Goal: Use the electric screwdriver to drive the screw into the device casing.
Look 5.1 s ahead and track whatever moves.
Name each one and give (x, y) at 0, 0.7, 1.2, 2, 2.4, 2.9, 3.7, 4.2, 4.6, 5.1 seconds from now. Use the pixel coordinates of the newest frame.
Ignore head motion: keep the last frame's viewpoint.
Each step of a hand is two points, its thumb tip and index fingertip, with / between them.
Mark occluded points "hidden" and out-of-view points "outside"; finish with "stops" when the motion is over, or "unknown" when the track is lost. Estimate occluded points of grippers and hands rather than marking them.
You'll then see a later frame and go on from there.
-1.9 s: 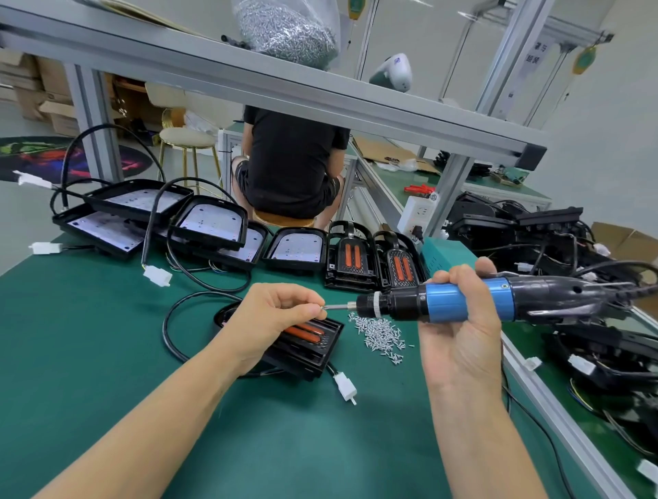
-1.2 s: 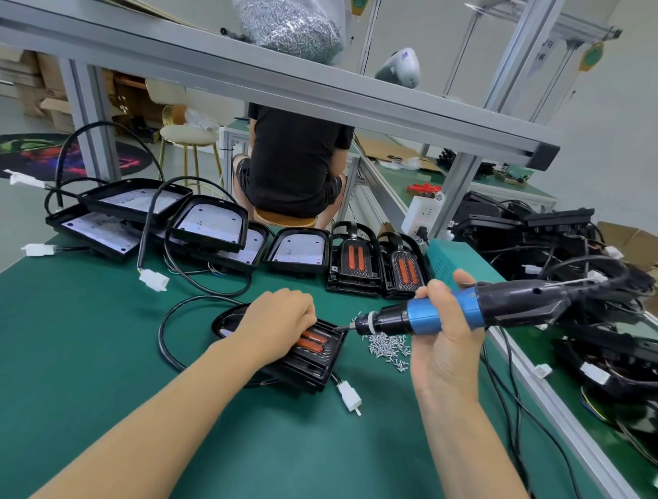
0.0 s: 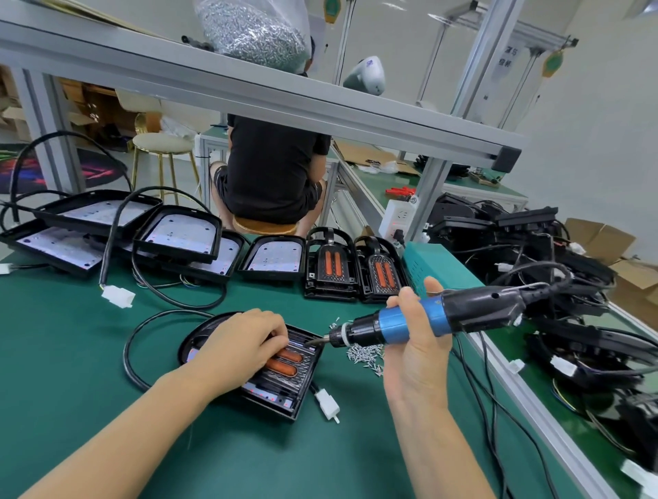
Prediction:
blue and black electric screwdriver: (427, 316) (509, 349) (527, 366) (499, 345) (450, 327) (427, 323) (406, 349) (395, 353) (394, 353) (485, 354)
left hand: (289, 331)/(284, 342) (375, 342)/(368, 344) (349, 372)/(353, 387) (306, 344)/(312, 341) (279, 340)/(286, 337) (264, 336)/(271, 338) (256, 366)/(255, 374) (257, 368)/(254, 377) (256, 370)/(252, 379) (283, 339)/(282, 350)
right hand: (396, 290)/(425, 275) (481, 314)/(508, 311) (495, 330)/(527, 325) (476, 308)/(504, 302) (421, 289)/(449, 280) (397, 290)/(424, 277) (361, 338)/(388, 302) (348, 341)/(377, 318) (351, 343)/(380, 328) (452, 320)/(481, 309)

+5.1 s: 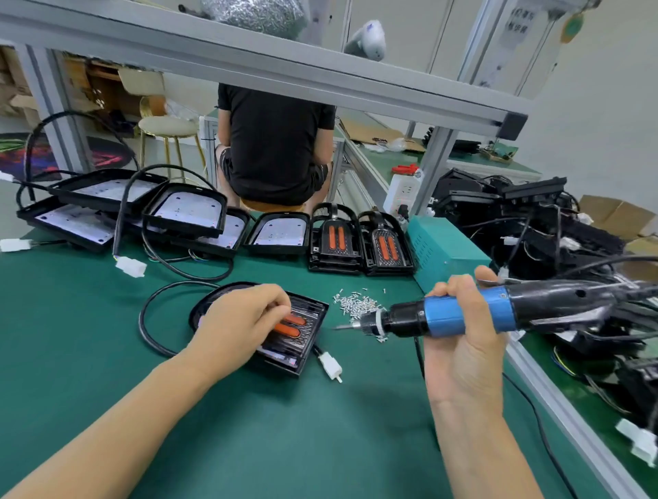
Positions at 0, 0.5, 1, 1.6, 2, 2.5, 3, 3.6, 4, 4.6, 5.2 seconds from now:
blue and black electric screwdriver: (479, 311) (529, 332) (497, 327) (525, 321) (533, 312) (504, 315) (468, 298) (333, 253) (281, 259) (255, 269) (249, 274)
left hand: (287, 304)/(286, 314) (361, 303)/(369, 315) (342, 321)/(352, 332) (376, 314)/(377, 308) (377, 309)/(379, 303) (365, 308)/(375, 313) (338, 337)/(343, 336) (191, 292)/(178, 289) (207, 311)/(206, 303) stops
right hand: (448, 280)/(476, 269) (495, 300)/(523, 298) (465, 298)/(490, 297) (494, 286)/(519, 288) (504, 277)/(530, 279) (484, 282)/(513, 284) (453, 265)/(482, 263) (312, 236)/(340, 218) (277, 247)/(298, 225) (257, 255)/(281, 232) (251, 254)/(278, 244)

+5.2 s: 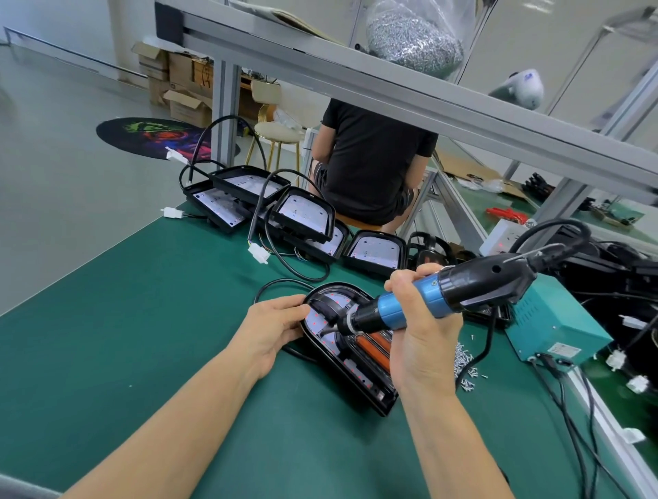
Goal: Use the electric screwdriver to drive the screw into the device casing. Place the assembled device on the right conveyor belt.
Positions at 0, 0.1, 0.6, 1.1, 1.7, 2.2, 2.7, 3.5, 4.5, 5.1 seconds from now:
blue and black electric screwdriver: (428, 298) (443, 298) outside (611, 406) (557, 430) (546, 424) (539, 416) (550, 423) stops
left hand: (310, 312)/(317, 302) (309, 312)/(316, 301) (307, 312)/(316, 301) (305, 312)/(314, 300) (305, 311)/(314, 300) (305, 311)/(315, 299) (308, 312)/(317, 300) (296, 309)/(301, 296) (318, 333)/(322, 273) (313, 306)/(352, 264)
right hand: (387, 272)/(417, 270) (412, 274)/(438, 263) (637, 310)/outside (566, 358)/(580, 379) (522, 377)/(555, 401) (512, 380)/(546, 396) (513, 368)/(549, 373) (395, 338)/(399, 336) (395, 337)/(401, 333) (384, 354)/(380, 318)

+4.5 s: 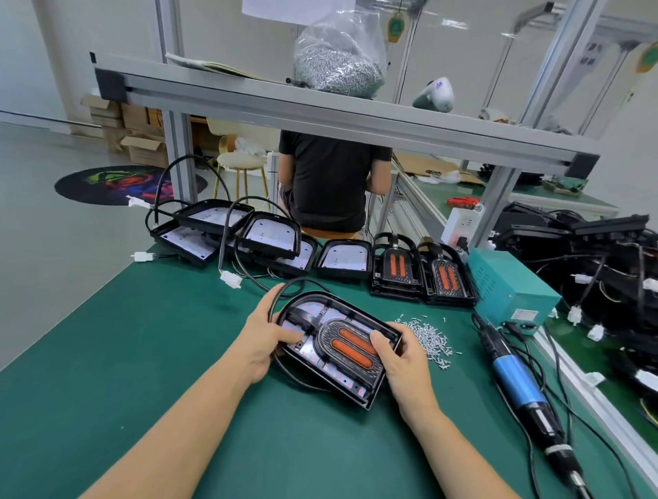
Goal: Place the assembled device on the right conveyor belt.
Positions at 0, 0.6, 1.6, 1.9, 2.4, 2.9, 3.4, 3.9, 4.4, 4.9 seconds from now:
black casing with orange-striped insert and cable: (337, 345) (329, 339) (342, 331) (351, 327) (424, 327) (563, 360) outside outside outside outside
left hand: (298, 343)/(293, 287) (289, 319)/(317, 273) (336, 350)/(332, 321) (334, 335)/(340, 311) (410, 323)/(410, 295) (516, 354)/(531, 332) outside outside outside outside
right hand: (370, 333)/(374, 328) (357, 348)/(354, 318) (371, 329)/(365, 332) (382, 340)/(366, 337) (451, 346)/(436, 327) (608, 388)/(587, 361) outside outside outside outside

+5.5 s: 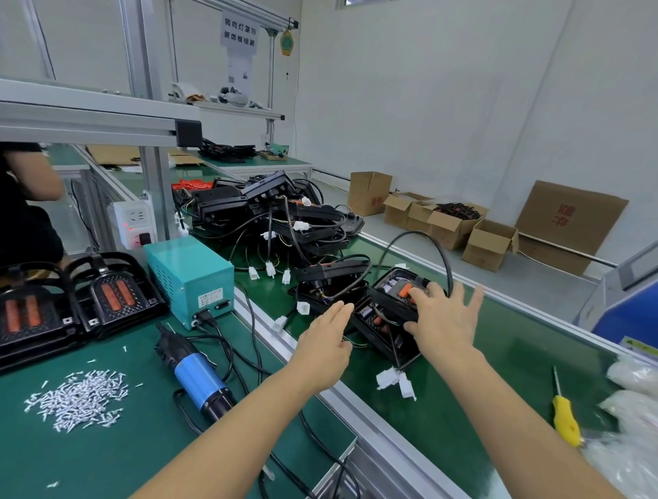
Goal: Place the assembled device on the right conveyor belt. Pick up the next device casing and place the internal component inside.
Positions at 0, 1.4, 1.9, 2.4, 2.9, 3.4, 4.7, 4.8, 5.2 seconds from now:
black casing with orange-striped insert and cable: (406, 294) (413, 296) (434, 314) (441, 330) (448, 328) (439, 322) hidden hidden hidden
left hand: (347, 337)/(353, 298) (365, 345)/(375, 342) (332, 346)/(347, 334) (322, 356)/(343, 350) (305, 360)/(317, 341) (291, 362)/(304, 331) outside outside outside
right hand: (402, 318)/(412, 284) (408, 275)/(401, 276) (401, 298)/(411, 273) (409, 345)/(409, 318) (402, 299)/(414, 287) (370, 296)/(368, 270) outside outside outside

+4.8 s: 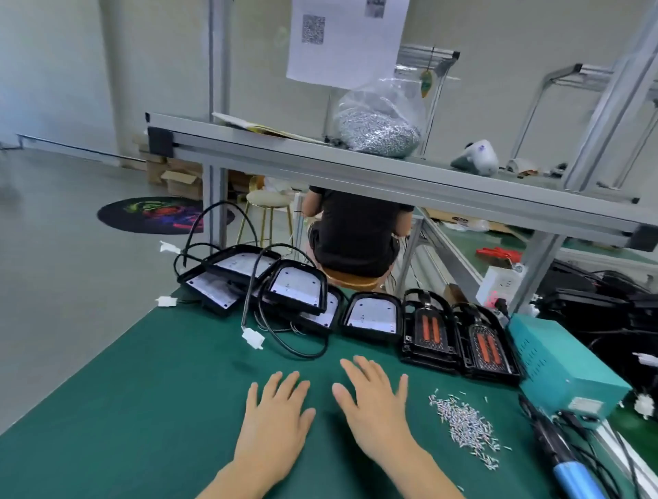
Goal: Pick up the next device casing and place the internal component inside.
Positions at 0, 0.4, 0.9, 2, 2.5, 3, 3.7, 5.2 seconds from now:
black casing with white LED board and cable: (296, 285) (296, 285) (295, 282) (306, 403) (314, 407) (324, 416) (323, 412) (327, 410)
black insert with two orange strips: (430, 327) (430, 327) (430, 327) (430, 327) (430, 327) (430, 327) (430, 327) (424, 301)
left hand: (312, 399)/(306, 367) (261, 369)/(260, 347) (262, 324)/(263, 308) (263, 350)/(280, 356) (279, 378)/(276, 381) (283, 371)/(286, 376) (279, 380)/(283, 379) (277, 369)/(286, 376)
right hand: (337, 379)/(341, 354) (295, 309)/(304, 282) (310, 298)/(312, 297) (349, 442)/(345, 437) (376, 434)/(364, 441) (401, 445)/(383, 451) (425, 405)/(415, 382) (432, 332)/(425, 323)

